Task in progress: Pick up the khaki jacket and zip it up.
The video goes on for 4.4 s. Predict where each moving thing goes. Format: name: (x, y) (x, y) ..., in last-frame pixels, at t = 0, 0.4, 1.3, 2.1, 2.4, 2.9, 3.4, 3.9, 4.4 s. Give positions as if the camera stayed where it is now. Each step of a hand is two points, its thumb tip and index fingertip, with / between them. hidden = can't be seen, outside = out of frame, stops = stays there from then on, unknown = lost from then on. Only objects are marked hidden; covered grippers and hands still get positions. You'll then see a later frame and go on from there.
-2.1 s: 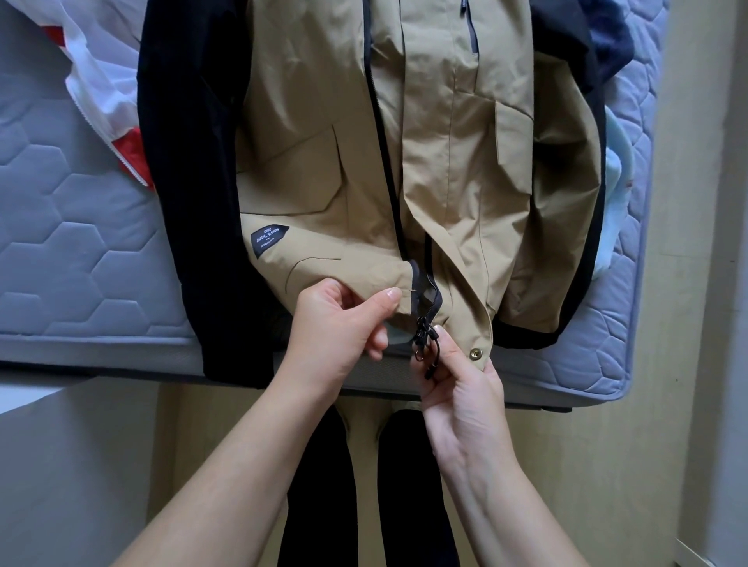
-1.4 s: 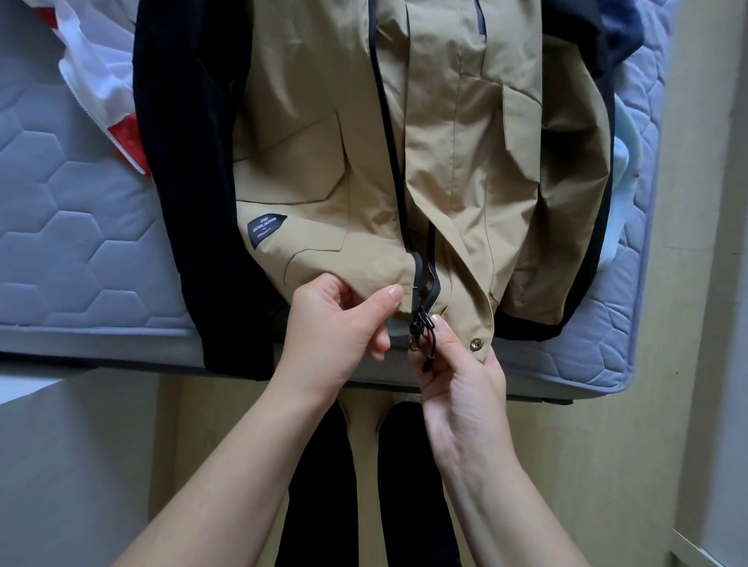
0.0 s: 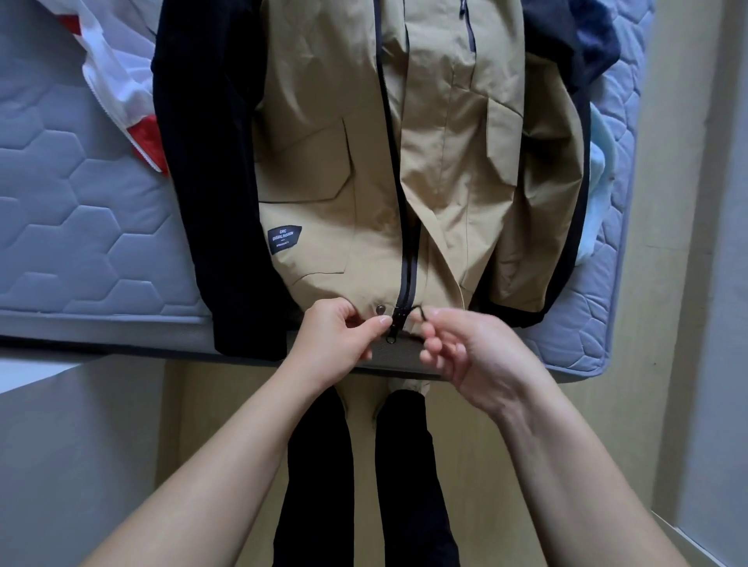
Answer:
khaki and black jacket: (392, 146) (392, 142) (391, 99) (382, 96) (379, 91) (376, 100) (379, 108) (378, 108) (378, 95)
left hand: (386, 315)/(379, 332) (374, 331)/(370, 344) (394, 270)/(377, 278) (359, 311)/(345, 312) (391, 208)/(373, 211) (382, 217)/(360, 232) (377, 222)/(357, 239) (376, 226)/(358, 240) (386, 201)/(365, 211)
right hand: (417, 312)/(406, 320) (415, 240)/(412, 242) (409, 238)/(403, 237) (394, 174)/(385, 178) (391, 160)/(379, 184) (383, 166)/(389, 169) (443, 156)/(450, 117) (398, 164)/(395, 170) (392, 85)/(392, 98)

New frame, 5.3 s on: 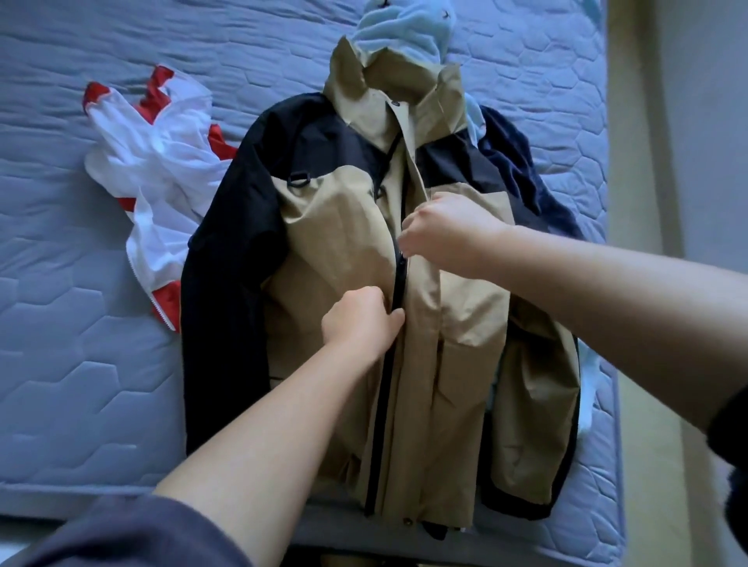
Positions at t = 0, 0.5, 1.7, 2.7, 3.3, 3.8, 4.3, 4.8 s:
khaki and black jacket: (395, 292) (390, 294) (405, 291) (377, 344) outside hidden hidden hidden
left hand: (396, 306)/(382, 317) (387, 321)/(379, 338) (417, 226)/(397, 239) (376, 366)/(353, 373) (177, 62)/(177, 132) unknown
right hand: (420, 236)/(409, 250) (431, 159)/(414, 178) (462, 118)/(455, 137) (402, 188)/(412, 186) unknown

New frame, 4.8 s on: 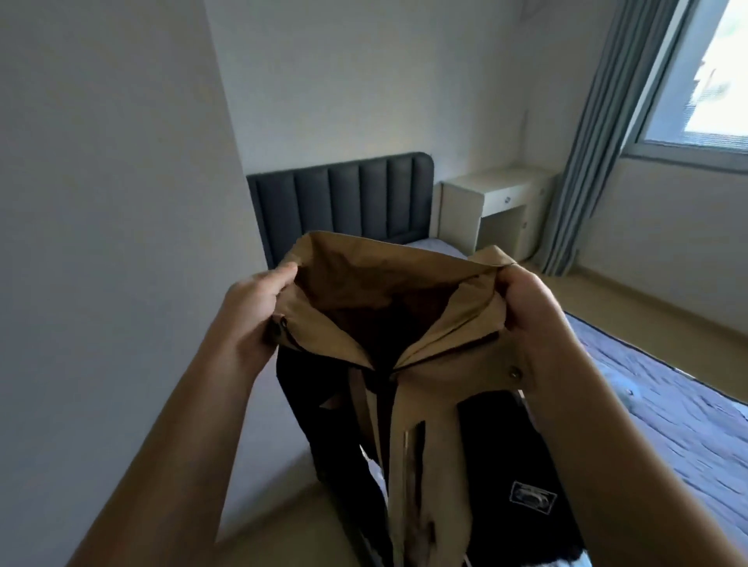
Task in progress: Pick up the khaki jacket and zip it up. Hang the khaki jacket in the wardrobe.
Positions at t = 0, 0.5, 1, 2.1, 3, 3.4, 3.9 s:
khaki and black jacket: (409, 421) outside hidden hidden hidden hidden hidden
left hand: (295, 264)/(310, 276) outside unknown
right hand: (497, 271)/(475, 264) (82, 501)/outside unknown

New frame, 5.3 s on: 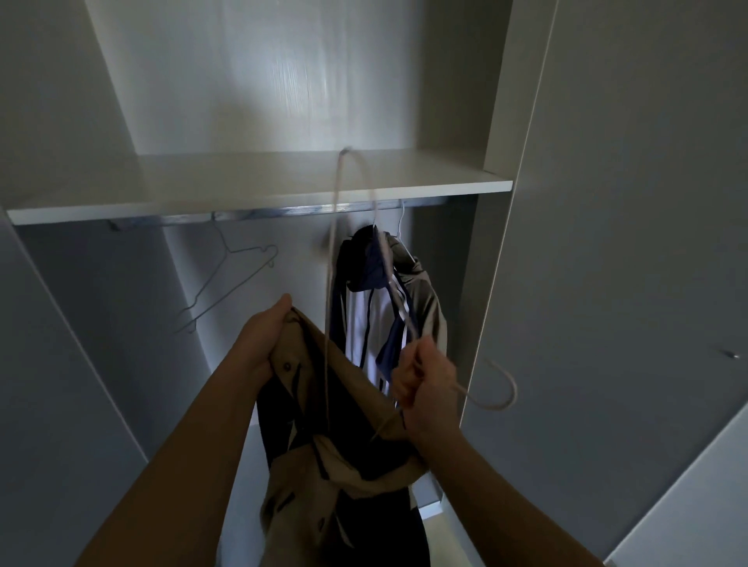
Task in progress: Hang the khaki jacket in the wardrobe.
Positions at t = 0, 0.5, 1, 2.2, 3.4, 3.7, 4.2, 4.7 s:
khaki and black jacket: (339, 479) (311, 472) (310, 475) (321, 515) (381, 446) (389, 424) (373, 432) (379, 432)
pink clothes hanger: (374, 345) (345, 401) (322, 429) (318, 432) (392, 306) (421, 281) (391, 291) (357, 290)
left hand: (292, 295)/(303, 319) (246, 293)/(255, 315) (250, 319)/(221, 347) (277, 348)/(263, 366) (273, 342)/(281, 326) (278, 338)/(266, 339) (328, 323)/(329, 296) (317, 285)/(337, 294)
right hand: (414, 338)/(410, 372) (387, 405)/(375, 418) (387, 418)/(400, 454) (358, 422)/(360, 451) (399, 287)/(399, 315) (421, 249)/(429, 286) (378, 259)/(389, 295) (387, 275)/(392, 303)

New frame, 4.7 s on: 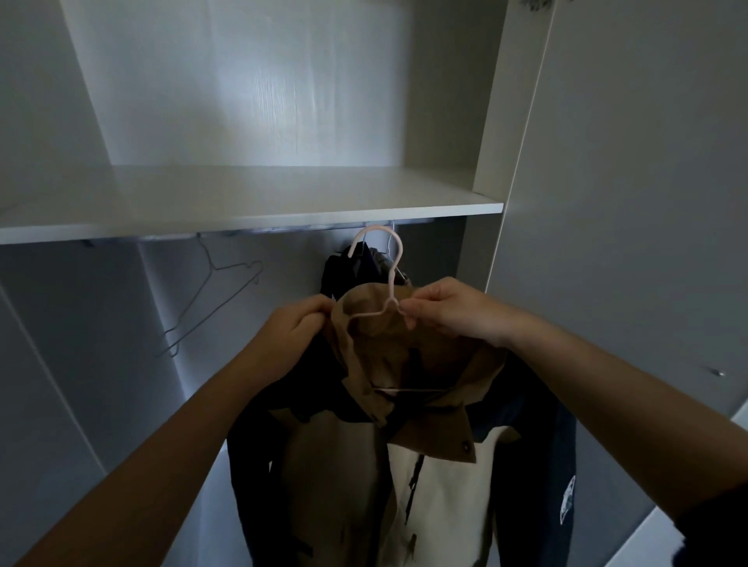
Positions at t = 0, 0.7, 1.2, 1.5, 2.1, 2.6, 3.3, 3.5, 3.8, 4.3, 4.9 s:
khaki and black jacket: (397, 462) (379, 475) (386, 477) (375, 474) (328, 460) (343, 438) (345, 354) (335, 333) (332, 316) (335, 324) (325, 335)
pink clothes hanger: (392, 321) (376, 327) (398, 321) (398, 326) (355, 325) (358, 312) (337, 285) (330, 269) (325, 250) (323, 261) (319, 261)
left hand: (327, 309)/(347, 318) (330, 351)/(325, 342) (327, 341)/(344, 346) (327, 342)/(343, 337) (279, 334)/(293, 329) (286, 317)/(294, 310) (299, 301)/(297, 294) (300, 278)/(291, 273) (296, 261)/(292, 254) (302, 275)/(302, 272) (289, 309)/(289, 305)
right hand: (399, 299)/(405, 327) (386, 316)/(394, 338) (409, 305)/(416, 325) (429, 302)/(427, 298) (430, 304)/(413, 305) (422, 336)/(413, 338) (359, 301)/(353, 300) (351, 288)/(345, 285) (345, 263)/(340, 261) (347, 272)/(343, 274) (341, 316)/(347, 315)

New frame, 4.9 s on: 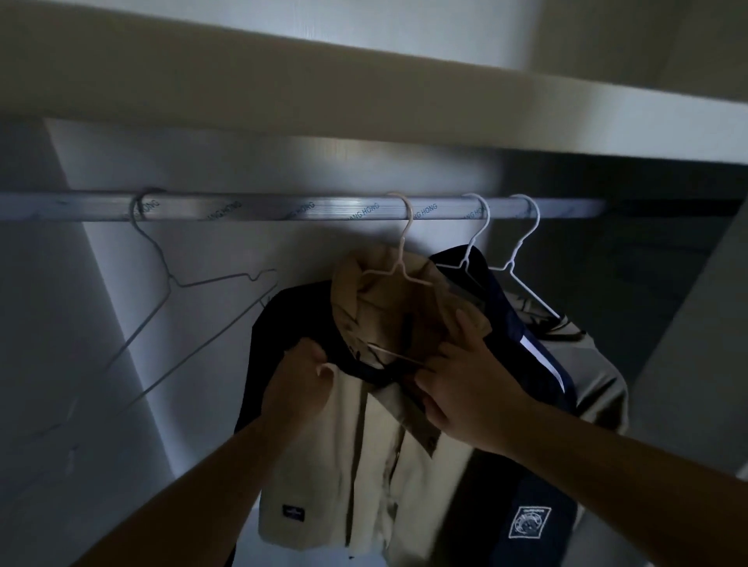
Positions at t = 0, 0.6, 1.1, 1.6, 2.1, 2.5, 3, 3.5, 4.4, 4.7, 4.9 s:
khaki and black jacket: (392, 433) (408, 430) (406, 452) (393, 452) (389, 445) (393, 442) (401, 441) (409, 427) (400, 475) (413, 488) (418, 486)
left hand: (324, 364)/(322, 356) (384, 377)/(392, 392) (357, 393)/(368, 411) (364, 383)/(363, 410) (359, 375)/(356, 401) (356, 314)/(363, 345) (337, 327)/(341, 356) (388, 328)/(392, 332) (335, 295)/(339, 285) (364, 422)/(374, 417) outside/(442, 565)
right hand: (431, 402)/(440, 396) (453, 398)/(435, 389) (457, 464)/(440, 436) (360, 412)/(375, 418) (369, 415)/(369, 421) (371, 406)/(372, 417) (378, 422)/(371, 428) (457, 374)/(462, 370) (431, 486)/(458, 505) (482, 542)/(453, 525) outside/(477, 525)

